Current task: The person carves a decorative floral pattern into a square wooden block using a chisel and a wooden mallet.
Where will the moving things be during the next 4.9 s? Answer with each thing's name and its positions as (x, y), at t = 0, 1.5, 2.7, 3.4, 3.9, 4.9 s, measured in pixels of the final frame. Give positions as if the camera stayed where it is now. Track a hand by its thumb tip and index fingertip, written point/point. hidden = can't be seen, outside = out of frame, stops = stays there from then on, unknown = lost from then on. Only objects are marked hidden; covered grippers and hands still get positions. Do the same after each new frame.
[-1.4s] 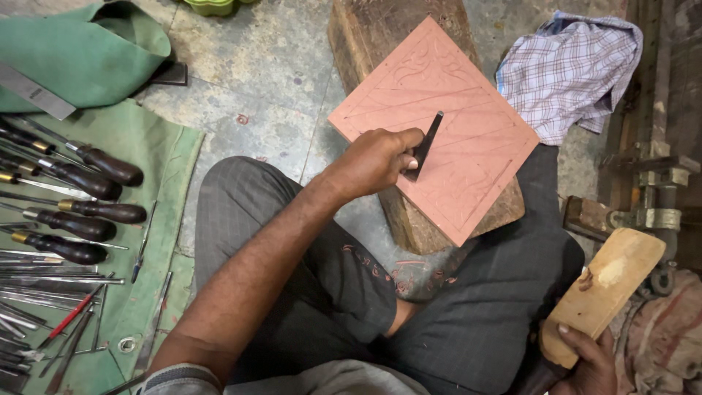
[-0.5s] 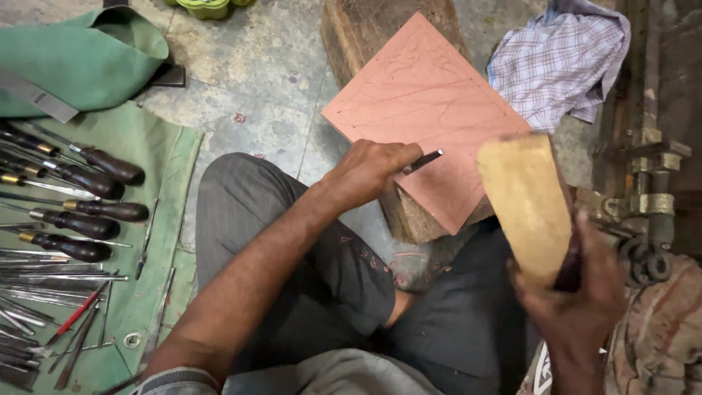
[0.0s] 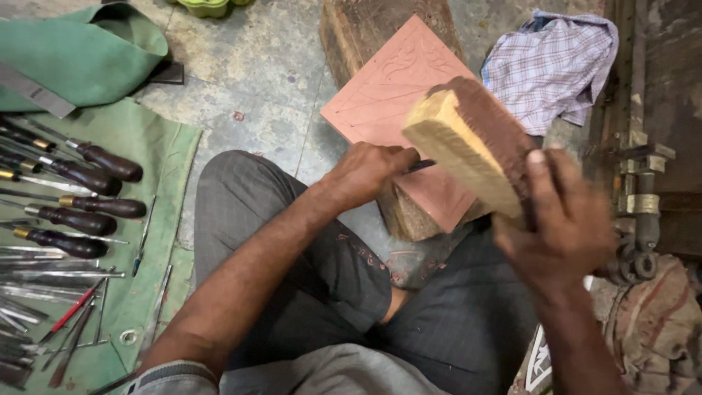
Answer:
dark steel chisel: (417, 166) (417, 167) (423, 171) (425, 170) (425, 176) (427, 179)
wooden block mallet: (474, 148) (509, 159) (513, 156) (502, 168) (555, 156) (479, 175)
left hand: (400, 169)/(414, 159) (398, 172)/(417, 159) (399, 177)/(420, 162) (402, 180)/(421, 165) (401, 188)/(422, 170) (409, 183)/(431, 169)
right hand: (505, 190)/(546, 148) (522, 209)/(573, 164) (526, 215)/(583, 169) (518, 219)/(563, 179) (545, 209)/(626, 185) (511, 221)/(542, 187)

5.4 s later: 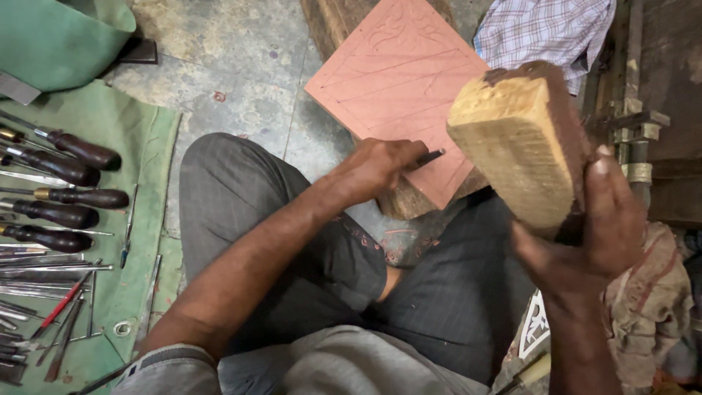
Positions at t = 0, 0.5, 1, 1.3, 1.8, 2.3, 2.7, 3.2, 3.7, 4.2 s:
dark steel chisel: (422, 159) (428, 163) (425, 161) (426, 163) (429, 166) (431, 168) (436, 175) (435, 172) (440, 176) (439, 176)
wooden block mallet: (521, 148) (634, 135) (519, 155) (525, 154) (481, 163) (521, 164) (608, 174) (523, 170) (534, 180) (543, 174)
left hand: (397, 167)/(421, 150) (402, 168)/(420, 159) (405, 169)/(424, 154) (405, 171)/(426, 157) (412, 173)/(431, 166) (405, 174)/(431, 160) (409, 186)/(425, 174) (412, 178)/(436, 162) (414, 187)/(438, 170) (414, 179)/(438, 169)
right hand: (528, 199)/(596, 164) (539, 200)/(650, 197) (523, 203)/(585, 167) (525, 207)/(600, 173) (514, 205)/(551, 173) (528, 214)/(595, 181) (521, 213)/(568, 188) (533, 218)/(592, 184) (523, 220)/(583, 192) (541, 224)/(616, 193)

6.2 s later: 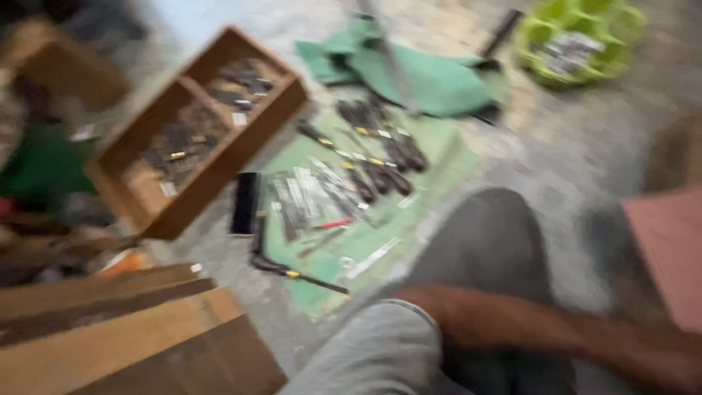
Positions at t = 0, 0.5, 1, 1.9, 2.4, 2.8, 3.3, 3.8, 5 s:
right hand: (573, 236)/(638, 198) outside outside outside outside outside outside outside outside

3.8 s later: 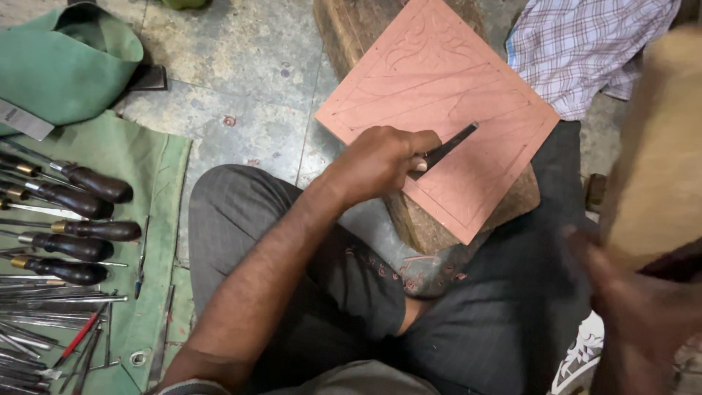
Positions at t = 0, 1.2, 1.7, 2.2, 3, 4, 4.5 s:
dark steel chisel: (443, 150) (441, 165) (453, 162) (458, 167) (467, 173) (475, 182) (470, 178)
wooden block mallet: (660, 159) (521, 151) (580, 157) (570, 155) (696, 168) (693, 186) (607, 184)
left hand: (422, 166)/(432, 153) (421, 172)/(434, 160) (436, 177)/(439, 167) (432, 176)/(447, 166) (430, 177)/(459, 168) (440, 185)/(462, 178) (452, 189)/(459, 177)
right hand: (565, 236)/(654, 206) (533, 212)/(614, 170) (545, 226)/(650, 172) (557, 231)/(643, 193) (591, 251)/outside (560, 243)/(675, 216) (587, 245)/(691, 222)

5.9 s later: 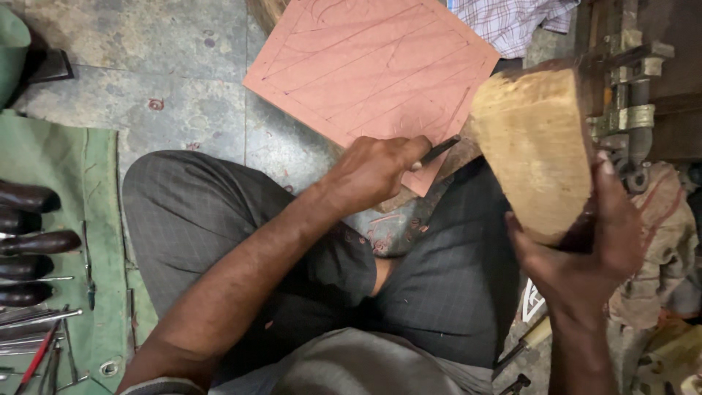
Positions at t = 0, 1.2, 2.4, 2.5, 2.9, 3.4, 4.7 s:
dark steel chisel: (435, 153) (399, 175) (442, 213) (444, 221) (396, 190) (316, 97) (357, 110)
wooden block mallet: (537, 156) (581, 217) (575, 212) (576, 211) (579, 210) (578, 209) (563, 210)
left hand: (399, 162)/(425, 147) (380, 194)/(380, 168) (408, 239)/(408, 217) (407, 247)/(405, 228) (374, 219)/(372, 190) (339, 129)/(334, 113) (338, 126)/(345, 108)
right hand: (516, 211)/(600, 168) (529, 258)/(571, 230) (523, 251)/(563, 226) (525, 251)/(565, 226) (528, 258)/(572, 223) (528, 256)/(569, 227) (516, 257)/(551, 225)

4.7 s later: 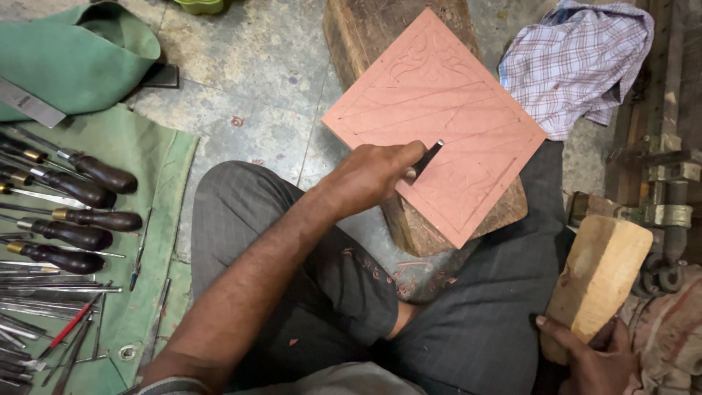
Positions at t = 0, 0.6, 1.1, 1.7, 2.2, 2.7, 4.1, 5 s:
dark steel chisel: (424, 160) (422, 155) (429, 165) (426, 174) (431, 174) (431, 177) (441, 187) (454, 198)
wooden block mallet: (595, 287) (594, 287) (596, 286) (603, 206) (525, 181) (560, 184) (561, 192) (605, 208)
left hand: (404, 170)/(415, 157) (409, 169)/(413, 155) (404, 170)/(418, 160) (405, 175)/(420, 168) (408, 178)/(425, 169) (408, 182)/(429, 169) (421, 191)/(439, 181) (428, 203)/(448, 191)
right hand: (544, 324)/(581, 300) (543, 323)/(581, 298) (546, 322)/(582, 297) (539, 268)/(643, 245) (518, 234)/(585, 196) (540, 254)/(631, 222) (541, 249)/(634, 222) (550, 261)/(654, 250)

